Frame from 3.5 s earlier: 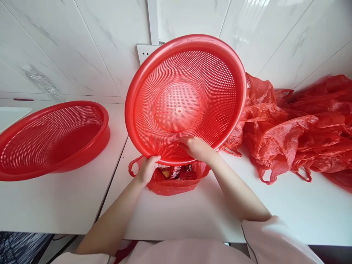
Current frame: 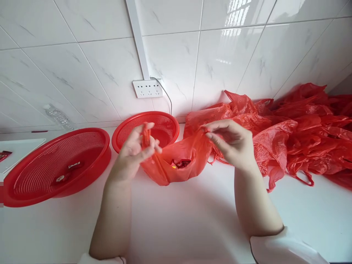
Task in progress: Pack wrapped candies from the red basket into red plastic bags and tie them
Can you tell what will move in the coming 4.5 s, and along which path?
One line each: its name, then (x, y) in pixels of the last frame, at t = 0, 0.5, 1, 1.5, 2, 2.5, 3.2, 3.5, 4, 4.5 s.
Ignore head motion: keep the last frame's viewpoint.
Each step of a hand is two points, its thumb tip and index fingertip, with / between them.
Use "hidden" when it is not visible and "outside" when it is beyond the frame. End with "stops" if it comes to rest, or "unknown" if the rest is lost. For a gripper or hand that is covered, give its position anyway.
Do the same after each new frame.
red plastic bag with candies: (176, 161) (166, 184) (158, 186) (163, 189) (173, 198) (184, 178) (189, 177) (187, 176) (217, 193) outside
left hand: (156, 149)/(155, 128) (181, 153)/(179, 165) (168, 142)/(175, 148) (179, 171)/(183, 176) (175, 158)/(178, 166) (142, 139)/(146, 153) (159, 154)/(166, 156) (171, 171)/(176, 153) (179, 179)/(172, 184) (176, 175)/(177, 169)
right hand: (209, 136)/(208, 130) (189, 154)/(182, 153) (184, 165)/(178, 168) (184, 154)/(171, 142) (190, 151)/(193, 153) (222, 138)/(226, 136) (223, 153)/(218, 151) (182, 184)/(184, 169) (209, 178)/(205, 180) outside

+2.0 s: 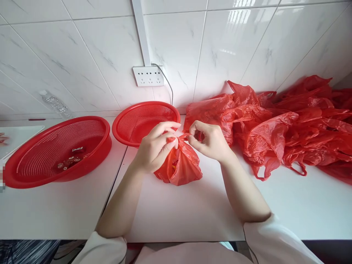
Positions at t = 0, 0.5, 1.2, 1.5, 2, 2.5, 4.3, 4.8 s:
red plastic bag with candies: (178, 161) (184, 148) (184, 159) (181, 163) (198, 175) outside hidden hidden
bunch of red plastic bags: (266, 136) (266, 136) (266, 136) (266, 136) (266, 136) (266, 136) (250, 127) (251, 91)
left hand: (176, 142)/(178, 150) (143, 122)/(148, 137) (160, 139)/(166, 142) (171, 157)/(176, 140) (179, 165)/(171, 170) (176, 161)/(177, 157) (166, 153)/(166, 147) (170, 154)/(169, 148)
right hand: (191, 137)/(194, 139) (223, 125)/(227, 123) (223, 140)/(218, 139) (181, 170)/(183, 157) (207, 165)/(204, 167) outside (277, 110)/(281, 106) (238, 93)/(237, 85)

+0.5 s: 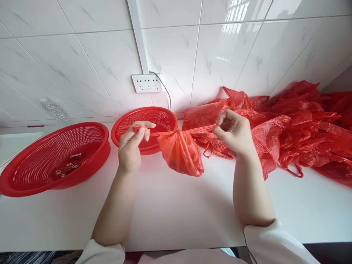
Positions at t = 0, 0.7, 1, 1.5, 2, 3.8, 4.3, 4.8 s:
red plastic bag with candies: (181, 153) (182, 163) (179, 167) (196, 179) outside hidden hidden hidden
bunch of red plastic bags: (267, 139) (267, 139) (267, 139) (267, 139) (267, 139) (246, 131) (244, 96) (236, 131)
left hand: (141, 128)/(146, 142) (158, 144)/(164, 147) (169, 161)/(174, 145) (177, 169)/(170, 174) (174, 165)/(175, 161) (165, 157)/(165, 152) (168, 158)/(168, 152) (171, 162)/(171, 156)
right hand: (218, 130)/(222, 127) (219, 144)/(214, 143) (179, 174)/(182, 161) (205, 168)/(202, 171) outside (270, 114)/(274, 109) (233, 98)/(231, 91) (219, 114)/(215, 110)

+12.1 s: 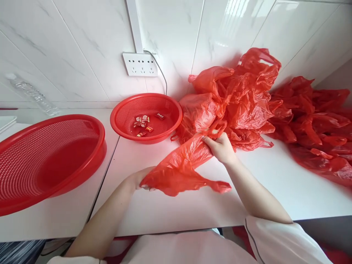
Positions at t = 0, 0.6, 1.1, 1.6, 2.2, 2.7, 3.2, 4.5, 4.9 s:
small red plastic basket: (146, 118) (146, 118) (146, 118) (146, 118) (146, 118) (146, 118) (147, 118) (147, 104) (145, 107)
red plastic bag: (181, 170) (192, 162) (184, 176) (186, 198) (172, 174) (168, 171) stops
dark red candy with white label: (160, 116) (160, 116) (160, 116) (160, 116) (160, 116) (160, 116) (160, 116) (177, 127) (173, 158)
right hand: (201, 138)/(196, 139) (202, 147)/(199, 147) (221, 182)/(206, 157) (196, 184)/(190, 185) (185, 173)/(177, 167) (185, 180)/(175, 158) (169, 158)/(161, 147) (178, 134)/(174, 125) (179, 160)/(170, 158)

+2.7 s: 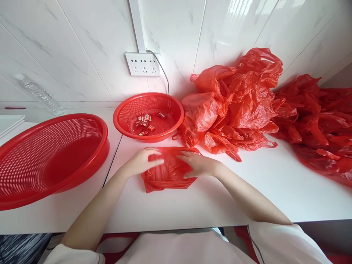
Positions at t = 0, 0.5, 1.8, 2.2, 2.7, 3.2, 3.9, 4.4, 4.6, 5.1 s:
small red plastic basket: (149, 117) (149, 116) (149, 102) (147, 106) (153, 104) (147, 105) (146, 103) (154, 102) (157, 102) (151, 102)
dark red candy with white label: (162, 115) (162, 115) (178, 124) (173, 154) (174, 165) stops
red candy packet with circles: hidden hidden hidden (162, 140) (161, 145) (167, 136) (170, 153) (164, 164) stops
red candy with yellow label: hidden hidden hidden hidden hidden hidden hidden (156, 139) (157, 141) (164, 132)
left hand: (159, 161)/(161, 154) (142, 140)/(145, 138) (148, 149)/(150, 144) (147, 148)/(150, 144) (148, 149)/(151, 144) (145, 147)/(149, 143) (146, 147)/(151, 143) (150, 149)/(153, 144) (152, 151)/(154, 143) (148, 148)/(150, 144)
right hand: (186, 178)/(177, 156) (170, 156)/(162, 145) (180, 133)/(176, 124) (180, 158)/(172, 156) (166, 145)/(159, 140) (168, 137)/(163, 131) (165, 152)/(164, 152) (160, 150)/(154, 138) (159, 149)/(155, 138) (170, 132)/(168, 130)

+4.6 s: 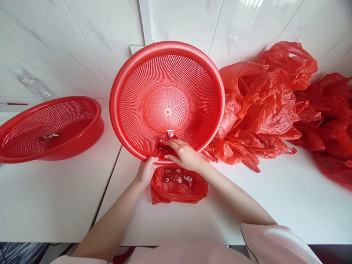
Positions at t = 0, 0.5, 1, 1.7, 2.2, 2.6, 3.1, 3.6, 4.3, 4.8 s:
small red plastic basket: (167, 103) (160, 103) (161, 102) (160, 102) (162, 103) (164, 104) (152, 100) (163, 106) (164, 104) (154, 97)
red candy with yellow label: (164, 145) (173, 136) (163, 182) stops
red and orange wrapped candy: hidden hidden hidden (172, 141) (173, 141) (174, 143) (176, 165) (163, 170) stops
red and white wrapped candy: (171, 134) (171, 134) (171, 134) (171, 134) (171, 134) (171, 134) (171, 134) (171, 134) (175, 149) (178, 158)
left hand: (159, 157)/(161, 148) (154, 154)/(156, 149) (155, 154)/(158, 149) (155, 154)/(156, 151) (155, 155)/(158, 150) (155, 155)/(158, 149) (151, 152)/(153, 147) (157, 154)/(160, 149) (159, 155)/(161, 147) (154, 153)/(157, 147)
right hand: (167, 155)/(162, 143) (181, 137)/(178, 134) (177, 152)/(173, 154) (184, 134)/(178, 133) (178, 144)/(174, 143) (174, 148)/(169, 144) (177, 156)/(175, 160) (175, 153)/(173, 145) (177, 159)/(169, 150) (178, 153)/(177, 156)

